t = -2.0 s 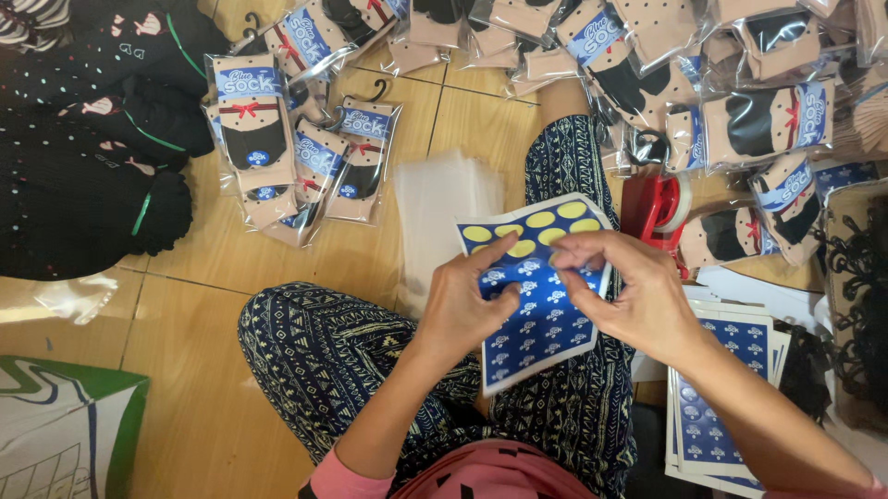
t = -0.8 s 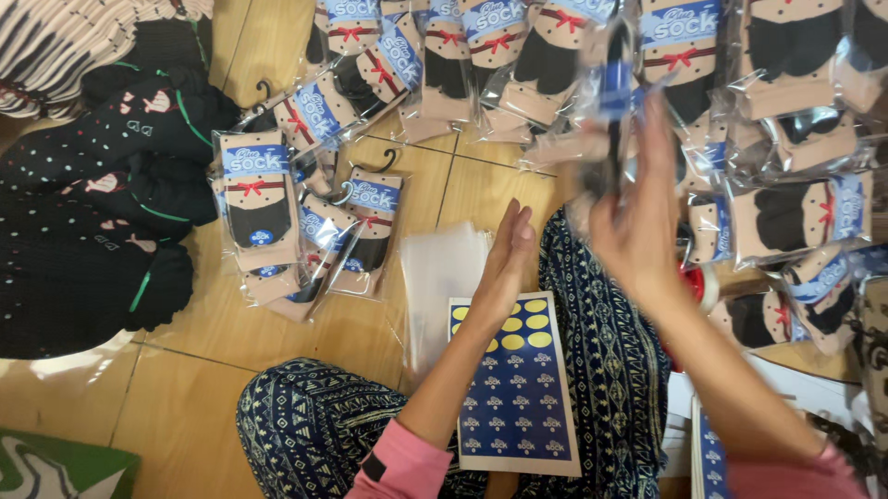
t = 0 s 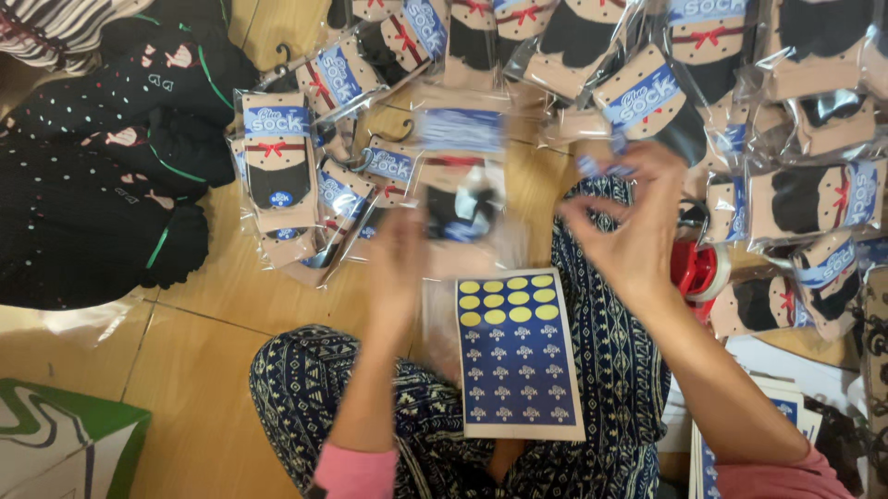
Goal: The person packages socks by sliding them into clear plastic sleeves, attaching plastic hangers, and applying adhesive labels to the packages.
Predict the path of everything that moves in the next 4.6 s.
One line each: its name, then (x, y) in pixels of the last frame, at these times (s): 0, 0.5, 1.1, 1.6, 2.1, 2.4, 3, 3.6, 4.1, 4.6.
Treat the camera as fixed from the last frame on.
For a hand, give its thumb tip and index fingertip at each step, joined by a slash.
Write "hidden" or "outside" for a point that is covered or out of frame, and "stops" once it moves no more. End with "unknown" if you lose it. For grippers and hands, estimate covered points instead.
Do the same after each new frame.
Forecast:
bagged beige and black socks: (461, 187) (352, 157) (352, 157) (352, 157) (352, 157) (352, 157) hidden hidden hidden hidden
bagged beige and black socks: (659, 118) (583, 158) (503, 216) (298, 171) (298, 171) (298, 171) (296, 178) (216, 148) (229, 167) (229, 167)
bagged beige and black socks: hidden hidden (499, 53) (499, 53) (497, 92) (455, 139) (352, 173) (287, 132) (254, 116) (254, 116)
bagged beige and black socks: hidden hidden hidden hidden (518, 34) (518, 34) (518, 34) (450, 39) (341, 158) (348, 165)
oval blue logo sticker: (459, 230) (361, 194) (361, 194) (361, 194) (361, 194) (361, 194) hidden hidden hidden hidden
oval blue logo sticker: (561, 230) (548, 247) (533, 268) (315, 223) stops
oval blue logo sticker: (588, 166) (551, 191) (502, 222) (544, 207) (530, 168) (474, 205) hidden hidden hidden hidden
oval blue logo sticker: (599, 196) (572, 197) (540, 200) (590, 204) (577, 159) (513, 163) (471, 72) (536, 4) (411, 150) (381, 224)
left hand: (413, 217)/(425, 212) (615, 303)/(545, 213) (456, 248)/(463, 219) (405, 110)/(380, 68) (487, 140)/(461, 125) (437, 160)/(437, 148) (372, 231)/(379, 190) (325, 207)/(308, 132) (319, 165)/(318, 149) (300, 164)/(310, 154)
right hand: (567, 204)/(622, 158) (598, 186)/(655, 109) (507, 273)/(525, 205) (535, 258)/(576, 196) (539, 185)/(559, 151) (487, 205)/(497, 162) (429, 90)/(461, 77) (482, 42)/outside (389, 169)/(397, 144) (366, 214)/(383, 212)

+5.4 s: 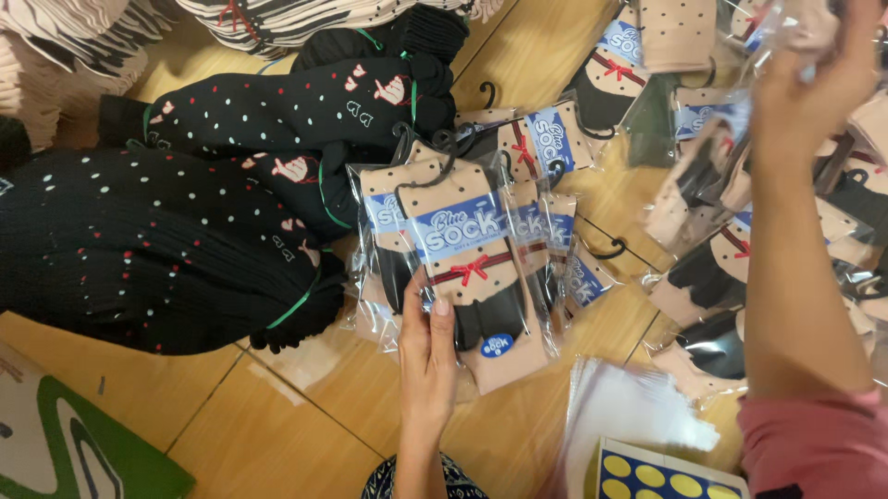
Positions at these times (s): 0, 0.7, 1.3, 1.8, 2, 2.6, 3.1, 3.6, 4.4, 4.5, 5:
blue sticker sheet with yellow ovals: (669, 478) (669, 478) (669, 478) (669, 478) (669, 478) (669, 478) (669, 478) outside outside outside outside
bagged beige and black socks: (391, 247) (391, 247) (391, 247) (391, 247) (391, 247) (495, 143) (489, 101) hidden hidden hidden hidden
bagged beige and black socks: (475, 274) (486, 284) (469, 277) (495, 264) (502, 272) (568, 151) (623, 155) stops
bagged beige and black socks: hidden hidden hidden hidden hidden hidden hidden (510, 259) (483, 248) (495, 267) (542, 199)
oval blue logo sticker: (497, 345) (504, 353) (491, 348) (499, 318) (495, 329) (545, 200) (626, 199) (626, 199) hidden hidden hidden
bagged beige and black socks: hidden hidden hidden hidden hidden (777, 369) (773, 339) (757, 345) stops
left hand: (438, 302)/(427, 266) (445, 307)/(439, 268) (440, 305)/(425, 268) (480, 281)/(442, 230) (416, 281)/(360, 250) (533, 284)/(501, 207) (502, 260)/(521, 203) (575, 419)/(558, 363) (504, 317)/(476, 307) (511, 341)/(490, 331) outside
right hand: (804, 48)/outside outside (622, 94)/(641, 86) (706, 297)/(771, 261) (470, 421)/(553, 298) (515, 272)/(576, 193) (649, 276)/(655, 230) outside/(732, 468) outside outside outside

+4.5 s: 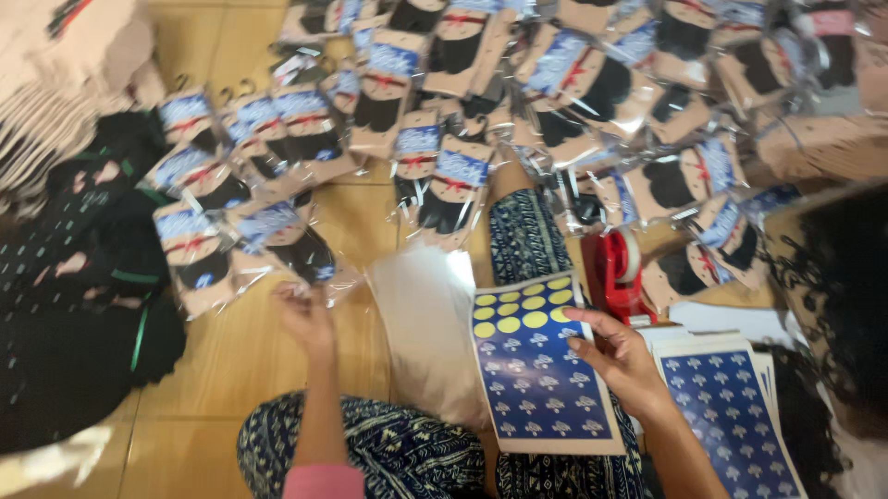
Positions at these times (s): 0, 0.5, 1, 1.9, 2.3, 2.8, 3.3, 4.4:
blue sticker sheet with yellow ovals: (544, 366) (529, 359) (533, 358) (554, 405) (565, 375) (512, 385) stops
bagged beige and black socks: (683, 177) (683, 177) (683, 177) (683, 177) (683, 177) (687, 167) (579, 273) (650, 383)
bagged beige and black socks: hidden hidden hidden hidden hidden hidden (667, 194) (658, 233)
bagged beige and black socks: (291, 243) (256, 177) stops
left hand: (314, 278)/(294, 280) (483, 342)/(402, 266) (512, 353)/(512, 336) (546, 376)/(526, 327) (553, 368)/(543, 347) (543, 316)/(549, 290) (562, 294)/(566, 275) (615, 288)/(580, 215)
right hand: (569, 341)/(564, 311) (557, 326)/(557, 285) (576, 341)/(567, 324) (556, 369)/(523, 342) (543, 367)/(527, 329) (658, 209)/(648, 150) (610, 332)/(627, 262) (693, 277)/(804, 208)

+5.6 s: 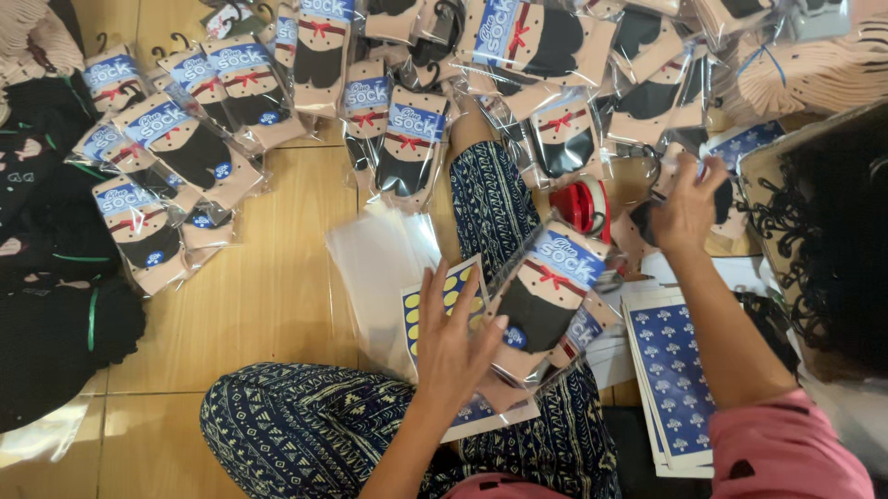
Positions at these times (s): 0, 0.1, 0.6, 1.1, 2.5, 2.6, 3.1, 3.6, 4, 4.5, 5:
bagged beige and black socks: (547, 298) (545, 285) (448, 228) stops
bagged beige and black socks: (701, 187) (692, 154) (575, 210) (530, 262) hidden hidden hidden hidden hidden hidden hidden
bagged beige and black socks: (649, 225) (649, 225) (649, 225) (649, 225) (540, 219) (532, 235) (556, 243) (536, 251) (521, 253) (501, 240) (494, 243)
oval blue logo sticker: hidden hidden hidden hidden (538, 311) (530, 316) (537, 326) (536, 329) (519, 334) (509, 329) (498, 325)
left hand: (501, 315)/(482, 270) (522, 310)/(499, 259) (540, 273)/(527, 232) (496, 271)/(503, 278) (489, 301)/(496, 263) (489, 304)/(501, 268) (500, 318)/(519, 286) (508, 334)/(512, 287) (479, 298)/(494, 329) (467, 293)/(472, 323) (462, 294)/(474, 316)
right hand: (659, 197)/(690, 157) (697, 180)/(727, 157) (623, 289)/(696, 243) (540, 314)/(558, 255) (552, 323)/(538, 302) (544, 330)/(540, 291) (581, 310)/(582, 286) (542, 341)/(550, 318) (534, 336)/(539, 330) (528, 372)/(524, 371) (525, 320)/(545, 282)

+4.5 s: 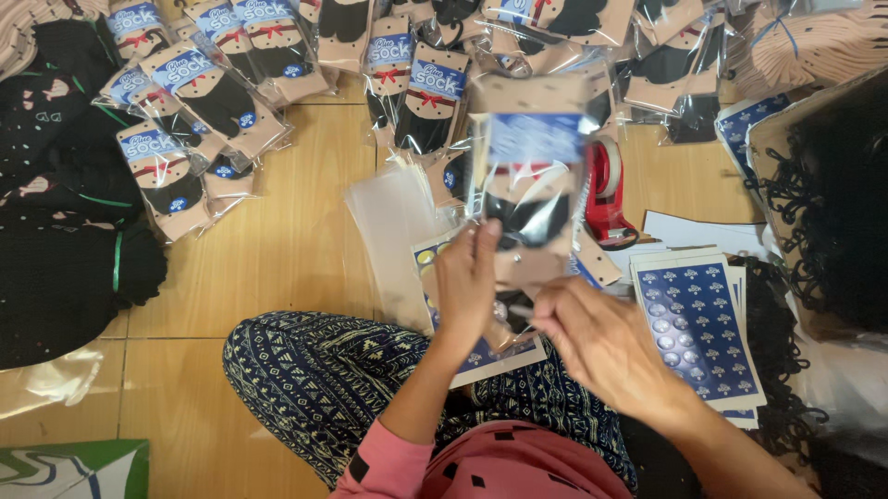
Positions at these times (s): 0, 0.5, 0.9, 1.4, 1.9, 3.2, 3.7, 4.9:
blue sticker sheet with yellow ovals: (475, 302) (475, 302) (475, 302) (475, 302) (475, 302) (434, 286) (459, 298) (486, 314)
bagged beige and black socks: (461, 177) (461, 177) (461, 177) (461, 177) (503, 152) hidden hidden hidden
bagged beige and black socks: (530, 180) (520, 186) (514, 297) (531, 279) (679, 313) hidden hidden hidden
oval blue logo sticker: (534, 265) (524, 262) (494, 335) (512, 343) hidden hidden hidden hidden
left hand: (497, 226)/(498, 260) (491, 230)/(500, 255) (384, 260)/(379, 228) (390, 275)/(381, 248) (490, 166)/(493, 108) (379, 309)/(319, 272) (432, 315)/(400, 251) (464, 308)/(451, 258)
right hand: (551, 305)/(547, 305) (550, 256)/(569, 222) (517, 315)/(504, 308) (522, 329)/(533, 279) (630, 332)/(601, 315) (471, 257)/(486, 214) (490, 285)/(482, 239) (477, 282)/(424, 272)

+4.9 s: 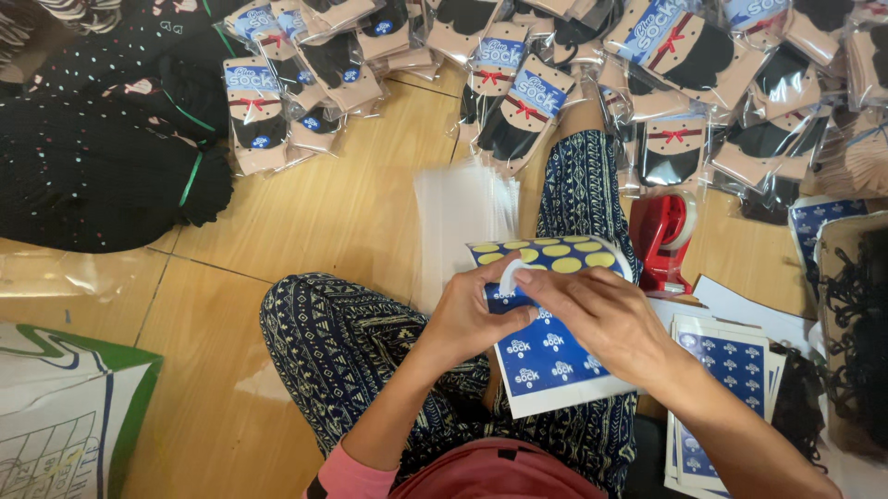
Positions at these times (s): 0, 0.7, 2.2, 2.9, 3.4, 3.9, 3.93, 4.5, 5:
blue sticker sheet with yellow ovals: (555, 326) (551, 309) (548, 267) (496, 284) (472, 263) stops
bagged beige and black socks: (524, 115) (524, 115) (524, 115) (524, 115) (525, 96) (526, 108) (522, 109) (520, 185) (520, 185)
bagged beige and black socks: (490, 83) (490, 83) (490, 83) (490, 83) (490, 83) (490, 83) (490, 83) (495, 107) (520, 93)
left hand: (533, 315)/(529, 264) (524, 299)/(514, 253) (533, 284)/(545, 253) (489, 244)/(488, 195) (501, 124)/(486, 118) (491, 114)/(489, 98) (488, 120)/(487, 104) (508, 114)/(477, 110) (504, 98)/(482, 83)
right hand: (561, 293)/(520, 268) (537, 283)/(520, 220) (568, 267)/(585, 200) (583, 244)/(647, 160) (591, 191)/(637, 127) (526, 157)/(563, 91) (521, 160)/(557, 94) (563, 165)/(597, 120) (529, 158)/(550, 95)

